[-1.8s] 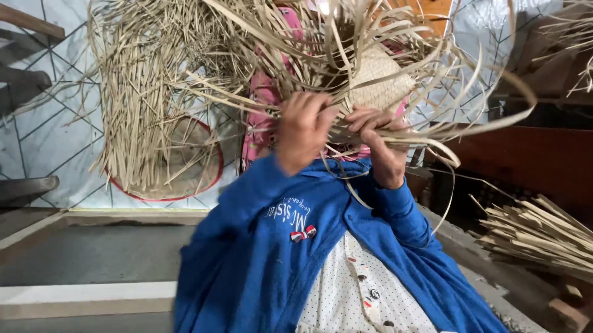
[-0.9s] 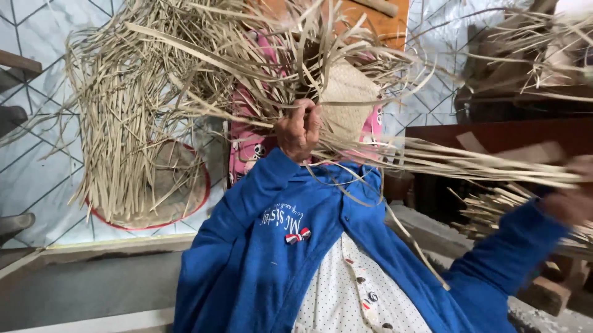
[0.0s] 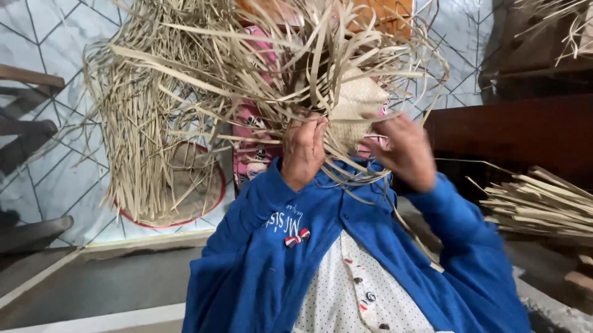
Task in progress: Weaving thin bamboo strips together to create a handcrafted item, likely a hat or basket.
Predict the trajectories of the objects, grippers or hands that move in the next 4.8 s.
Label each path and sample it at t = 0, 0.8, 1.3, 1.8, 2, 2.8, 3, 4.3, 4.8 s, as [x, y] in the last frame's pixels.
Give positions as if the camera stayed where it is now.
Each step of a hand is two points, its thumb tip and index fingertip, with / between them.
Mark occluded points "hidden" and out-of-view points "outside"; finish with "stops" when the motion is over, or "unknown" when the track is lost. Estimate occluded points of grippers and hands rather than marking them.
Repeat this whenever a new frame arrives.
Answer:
partly woven bamboo basket with loose strip ends: [350, 105] [354, 106] [351, 103] [342, 100] [342, 100] [331, 101] [331, 103] [316, 112] [313, 121]
left hand: [326, 124]/[327, 119] [328, 131]/[331, 125] [327, 125]/[326, 121] [314, 116]/[309, 124] [311, 114]/[300, 126] [301, 101]/[289, 115] [301, 109]/[289, 129] [305, 128]/[301, 123] [293, 119]/[289, 139]
right hand: [362, 138]/[365, 118] [341, 130]/[336, 126] [362, 129]/[350, 130] [324, 125]/[322, 110] [312, 136]/[306, 131] [536, 142]/[525, 146] [426, 93]/[416, 94] [307, 134]/[310, 127] [517, 90]/[498, 101]

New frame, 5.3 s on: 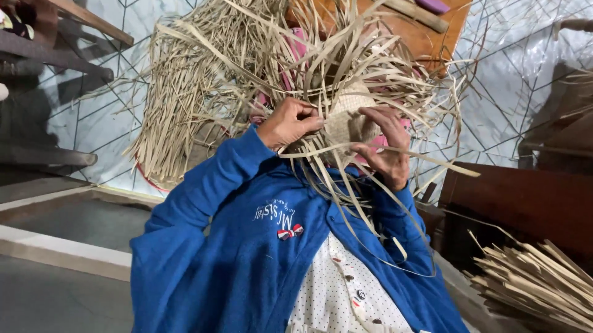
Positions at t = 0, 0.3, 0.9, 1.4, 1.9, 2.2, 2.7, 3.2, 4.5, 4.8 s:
left hand: [323, 123]/[313, 131] [323, 127]/[319, 129] [319, 120]/[325, 126] [330, 133]/[334, 129] [328, 128]/[330, 130] [327, 125]/[324, 129] [327, 121]/[318, 115] [332, 121]/[321, 116] [337, 115]/[319, 129] [326, 117]/[313, 124]
right hand: [344, 148]/[360, 107] [339, 143]/[347, 120] [335, 143]/[331, 130] [334, 134]/[335, 129] [339, 134]/[345, 135] [343, 160]/[342, 161] [390, 140]/[381, 133] [330, 126]/[330, 114] [389, 137]/[388, 135] [333, 141]/[336, 130]

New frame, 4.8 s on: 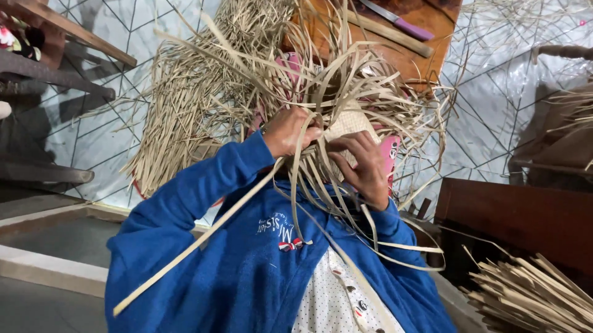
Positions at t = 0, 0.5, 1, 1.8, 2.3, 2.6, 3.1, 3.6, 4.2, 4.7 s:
partly woven bamboo basket with loose strip ends: [345, 130] [347, 128] [355, 125] [347, 141] [345, 138] [347, 130] [345, 126] [341, 136] [344, 134] [339, 135]
left hand: [321, 131]/[309, 137] [320, 135]/[319, 134] [325, 133]/[325, 139] [327, 145]/[318, 147] [327, 143]/[317, 155] [326, 136]/[312, 158] [328, 140]/[319, 152] [329, 132]/[321, 142] [321, 140]/[319, 133] [325, 137]/[322, 143]
right hand: [327, 153]/[330, 143] [327, 135]/[328, 125] [339, 135]/[340, 133] [340, 152]/[336, 157] [399, 135]/[380, 138] [338, 155]/[340, 154] [332, 148]/[334, 138] [407, 218]/[417, 218] [320, 147]/[310, 120] [319, 162]/[321, 155]

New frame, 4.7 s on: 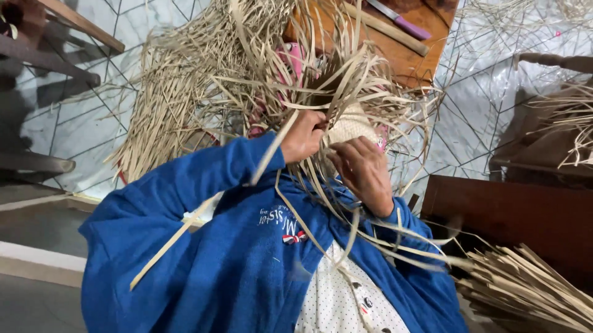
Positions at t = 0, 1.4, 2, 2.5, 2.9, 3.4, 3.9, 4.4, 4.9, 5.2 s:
partly woven bamboo basket with loose strip ends: [347, 128] [339, 118] [343, 124] [340, 123] [344, 122] [345, 121] [342, 118] [344, 112] [344, 120] [346, 121]
left hand: [330, 129]/[327, 136] [320, 131]/[324, 139] [323, 131]/[320, 138] [331, 143]/[332, 140] [328, 136]/[323, 145] [327, 131]/[319, 143] [325, 124]/[316, 130] [327, 126]/[329, 119] [330, 120]/[321, 136] [336, 122]/[330, 131]
right hand: [328, 155]/[330, 149] [327, 138]/[327, 135] [342, 152]/[338, 156] [342, 137]/[341, 140] [346, 137]/[350, 132] [382, 165]/[377, 166] [415, 122]/[389, 130] [334, 123]/[332, 113] [359, 153]/[365, 156] [488, 213]/[477, 203]

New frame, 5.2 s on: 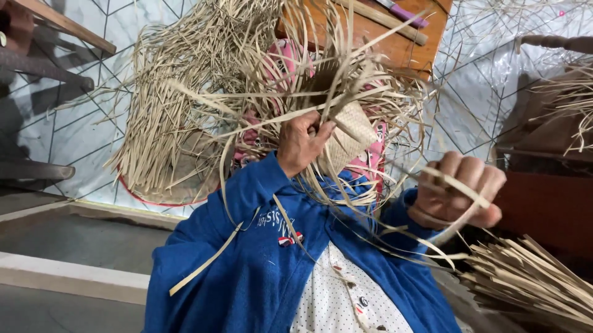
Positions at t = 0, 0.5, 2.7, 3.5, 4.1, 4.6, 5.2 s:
partly woven bamboo basket with loose strip ends: [343, 124] [341, 130] [376, 119] [329, 132] [338, 125] [338, 123] [360, 131]
left hand: [333, 124]/[327, 133] [310, 115]/[310, 130] [139, 49]/[137, 63] [302, 122]/[295, 119] [306, 116]/[302, 117] [306, 119]/[303, 118] [309, 132]/[311, 123]
right hand: [489, 217]/[476, 206] [560, 273]/[575, 294] [353, 135]/[348, 143] [348, 163]/[340, 156] [322, 150]/[318, 145] [326, 149]/[321, 144] [356, 137]/[356, 121]

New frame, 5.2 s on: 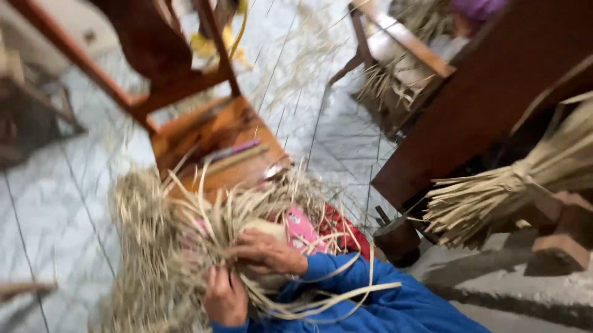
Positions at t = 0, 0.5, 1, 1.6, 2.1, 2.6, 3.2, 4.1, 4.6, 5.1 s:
partly woven bamboo basket with loose strip ends: [256, 246] [269, 259] [265, 237] [247, 250] [244, 247] [242, 246] [246, 250] [240, 258] [251, 250] [259, 242]
left hand: [234, 273]/[230, 266] [237, 269]/[242, 263] [247, 256]/[245, 250] [243, 264]/[246, 267] [234, 257]/[239, 269] [253, 261]/[253, 268] [239, 258]/[245, 274] [241, 255]/[241, 266] [234, 263]/[233, 277] [239, 257]/[240, 261]
right hand: [240, 265]/[230, 258] [253, 264]/[249, 263] [265, 262]/[252, 256] [237, 256]/[234, 250] [250, 270]/[249, 264] [251, 245]/[250, 249] [254, 264]/[250, 258] outside [277, 267]/[274, 268] [280, 270]/[280, 270]

